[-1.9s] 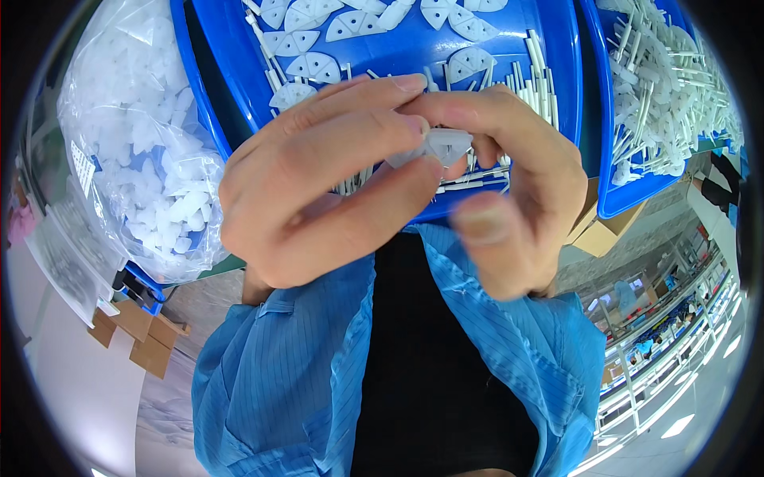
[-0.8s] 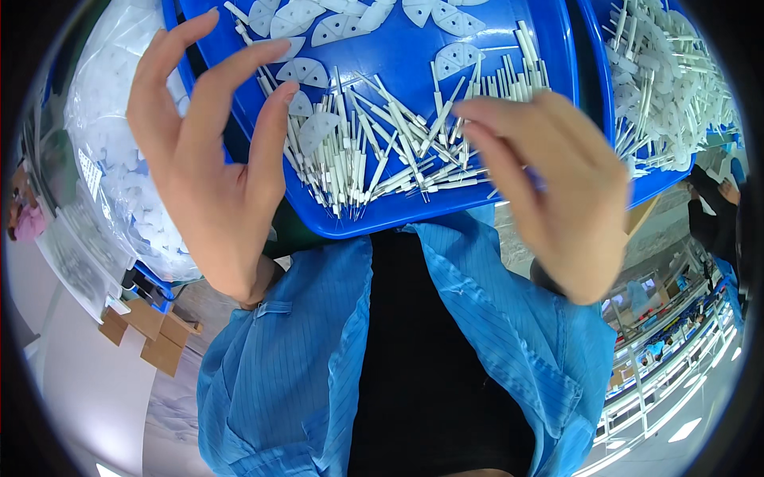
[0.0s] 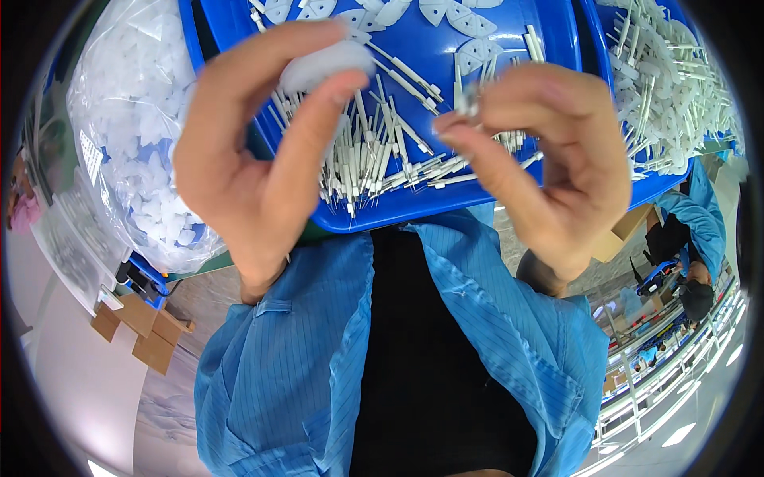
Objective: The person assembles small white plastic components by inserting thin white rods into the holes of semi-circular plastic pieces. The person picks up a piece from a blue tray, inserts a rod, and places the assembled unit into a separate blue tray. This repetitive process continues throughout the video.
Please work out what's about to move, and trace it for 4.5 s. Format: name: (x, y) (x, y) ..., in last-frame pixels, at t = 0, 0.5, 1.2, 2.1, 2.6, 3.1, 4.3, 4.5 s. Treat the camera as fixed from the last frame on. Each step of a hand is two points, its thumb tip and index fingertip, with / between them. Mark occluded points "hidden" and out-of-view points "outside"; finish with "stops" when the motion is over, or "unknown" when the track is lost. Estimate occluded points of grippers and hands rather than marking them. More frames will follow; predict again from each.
white semicircular plastic piece: (327, 66) (377, 78) (377, 101) (368, 105) (366, 123) (384, 161) (380, 159) (386, 155)
thin white rod with wire tip: (468, 105) (421, 119) (418, 141) (405, 137) (399, 153) (420, 177) hidden hidden
left hand: (339, 82)/(317, 38) (368, 114)/(339, 55) (358, 125)/(326, 83) (366, 152)/(310, 90) (373, 177)/(295, 118) (400, 201)/(322, 166) (405, 243)/(332, 178) (412, 205)/(329, 191)
right hand: (459, 133)/(473, 95) (413, 128)/(415, 112) (413, 150)/(416, 136) (400, 156)/(407, 140) (392, 174)/(401, 155) (407, 198)/(418, 170) (383, 207)/(380, 152) (400, 211)/(381, 147)

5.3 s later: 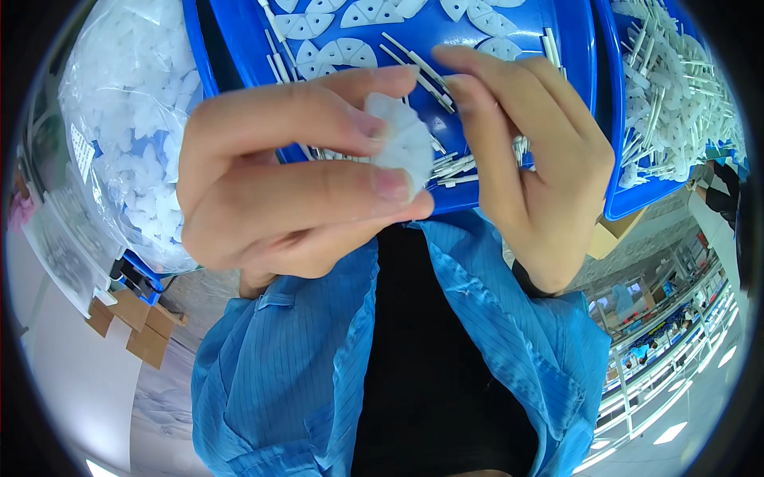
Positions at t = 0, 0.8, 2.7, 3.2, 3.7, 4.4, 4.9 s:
white semicircular plastic piece: (401, 145) (409, 115) (388, 108) (412, 128) (426, 123) (425, 109) (414, 122)
thin white rod with wire tip: hidden hidden (409, 186) (398, 210) hidden hidden hidden
thin white rod with wire tip: hidden hidden (424, 128) (429, 151) hidden hidden hidden
left hand: (404, 195)/(369, 209) (408, 189)/(316, 37) (390, 186)/(339, 86) (408, 211)/(363, 111) (405, 172)/(353, 172) (394, 167)/(346, 148) (379, 179)/(353, 231)
right hand: (450, 91)/(434, 67) (403, 180)/(429, 45) (419, 144)/(422, 126) (414, 155)/(427, 130) (424, 149)/(430, 113) (410, 144)/(405, 111) (422, 138)/(420, 112)

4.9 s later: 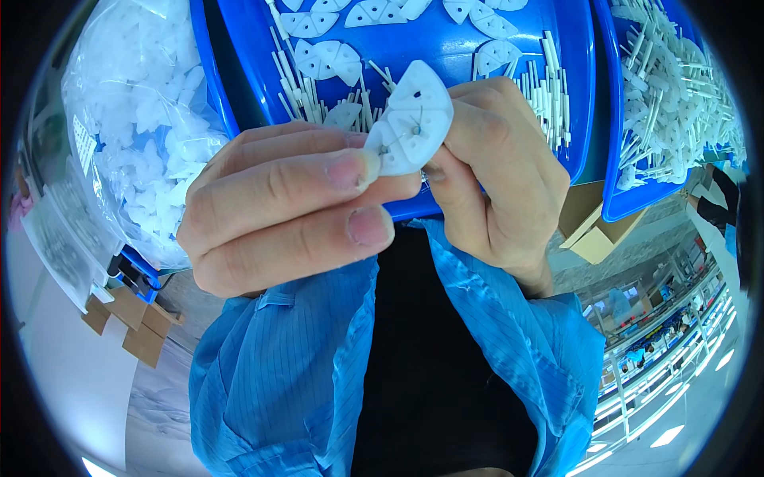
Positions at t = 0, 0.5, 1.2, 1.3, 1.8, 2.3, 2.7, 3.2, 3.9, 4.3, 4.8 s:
white semicircular plastic piece: (412, 122) (412, 127) (411, 134) (416, 166) (302, 199) (389, 124) (349, 80) (334, 73) (372, 126) (375, 135) (380, 172)
thin white rod with wire tip: hidden hidden hidden hidden (307, 249) (340, 220) (314, 199) (327, 189) (405, 215) (390, 217) (379, 243)
thin white rod with wire tip: hidden hidden hidden hidden hidden (363, 226) (327, 199) (343, 189) hidden hidden hidden
thin white rod with wire tip: hidden hidden hidden hidden hidden hidden (450, 94) (413, 107) (447, 165) (418, 144) (405, 180)
left hand: (378, 176)/(353, 225) (423, 200)/(371, 101) (397, 207)/(384, 169) (388, 206)/(396, 206) (281, 306)/(243, 179) (353, 155)/(320, 75) (274, 101)/(273, 49) (296, 97)/(249, 71) (390, 204)/(321, 107) (370, 237)/(326, 127) (361, 262)/(327, 163)
right hand: (420, 138)/(418, 112) (404, 154)/(411, 123) (427, 168)/(425, 123) (417, 204)/(415, 135) (452, 136)/(418, 115) (432, 170)/(400, 144) (456, 118)/(452, 82) (417, 108)/(418, 82) (414, 151)/(419, 131) (400, 168)/(413, 135) (395, 187)/(417, 147)

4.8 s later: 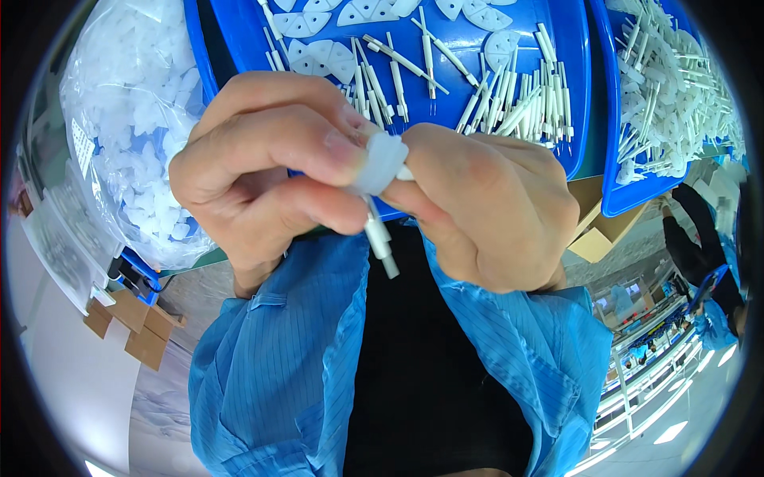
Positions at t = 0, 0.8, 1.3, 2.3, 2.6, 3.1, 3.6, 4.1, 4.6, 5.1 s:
white semicircular plastic piece: (380, 165) (540, 143) hidden hidden hidden hidden hidden hidden hidden hidden
white semicircular plastic piece: hidden hidden hidden (394, 72) (420, 105) (396, 74) (386, 72) (407, 77) (402, 89) (404, 141)
thin white rod with wire tip: hidden hidden hidden (448, 113) (475, 93) (466, 94) (434, 142) (439, 113) (448, 115) (432, 153)
left hand: (360, 255)/(325, 156) (418, 245)/(380, 193) (390, 125)/(364, 88) (364, 108)/(335, 64) (391, 134)/(360, 116) (363, 97)/(329, 16) (360, 104)/(334, 54) (376, 107)/(361, 69) (394, 132)/(355, 81) (390, 165)/(338, 130)
right hand: (395, 181)/(416, 140) (641, 199)/(597, 91) (653, 147)/(651, 113) (450, 132)/(445, 116) (446, 86)/(433, 52) (440, 93)/(447, 47) (413, 132)/(412, 127) (446, 135)/(440, 142) (446, 133)/(439, 125) (453, 167)/(409, 166)

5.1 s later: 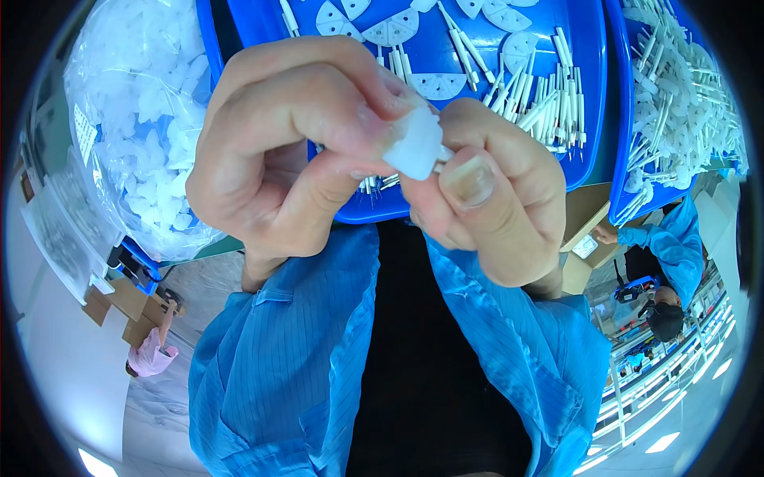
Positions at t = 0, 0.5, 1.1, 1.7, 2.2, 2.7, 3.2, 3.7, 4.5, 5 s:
white semicircular plastic piece: (414, 142) (414, 153) (391, 132) (388, 126) (333, 80) (360, 79) (361, 86) (345, 71) (379, 90) (401, 104)
thin white rod with wire tip: (443, 155) hidden hidden (335, 165) (355, 176) (371, 179) (389, 180) (385, 151) (380, 176) (391, 190)
thin white rod with wire tip: hidden hidden hidden hidden (527, 135) (426, 117) (446, 147) (534, 143) (438, 152) (437, 118)
thin white rod with wire tip: hidden hidden hidden hidden hidden (424, 98) (442, 77) hidden hidden hidden
left hand: (398, 166)/(346, 128) (402, 242)/(374, 123) (404, 207)/(388, 131) (414, 196)/(374, 98) (279, 127)/(305, 52) (314, 134)/(316, 60) (339, 128)/(313, 69) (311, 116)/(296, 61) (353, 135)/(334, 68) (397, 184)/(354, 91)
right hand: (465, 172)/(418, 167) (380, 198)/(389, 149) (391, 183)/(400, 139) (474, 69)/(479, 52) (496, 131)/(519, 75) (427, 132)/(422, 116) (417, 150)/(425, 136) (483, 130)/(488, 113) (412, 144)/(414, 130) (422, 128)/(422, 104)

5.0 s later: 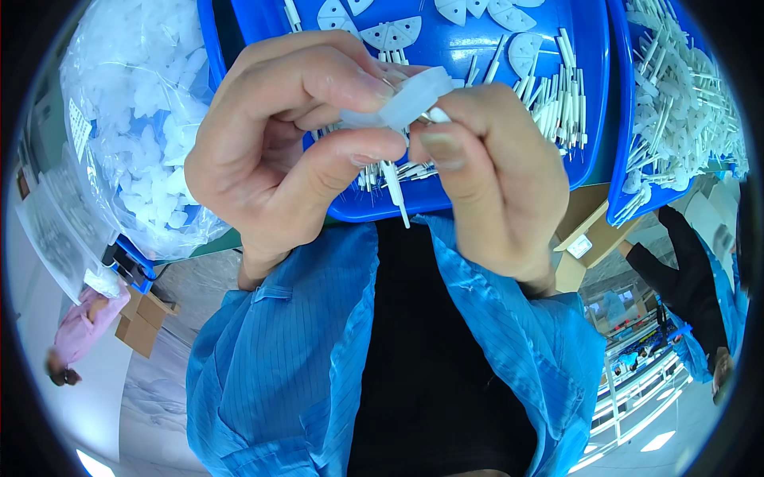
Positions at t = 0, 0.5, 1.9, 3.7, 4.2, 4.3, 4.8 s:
white semicircular plastic piece: (403, 101) (401, 150) (393, 96) (389, 123) (378, 84) (379, 64) (377, 50)
left hand: (400, 182)/(355, 88) (413, 215)/(374, 92) (390, 151)/(250, 107) (397, 135)/(368, 98) (358, 98)/(286, 52) (350, 86)/(274, 42) (357, 68)/(303, 43)
right hand: (424, 126)/(424, 101) (415, 160)/(415, 135) outside (450, 144)/(449, 111) (456, 148)/(487, 46) (463, 160)/(505, 53) (452, 132)/(455, 8)

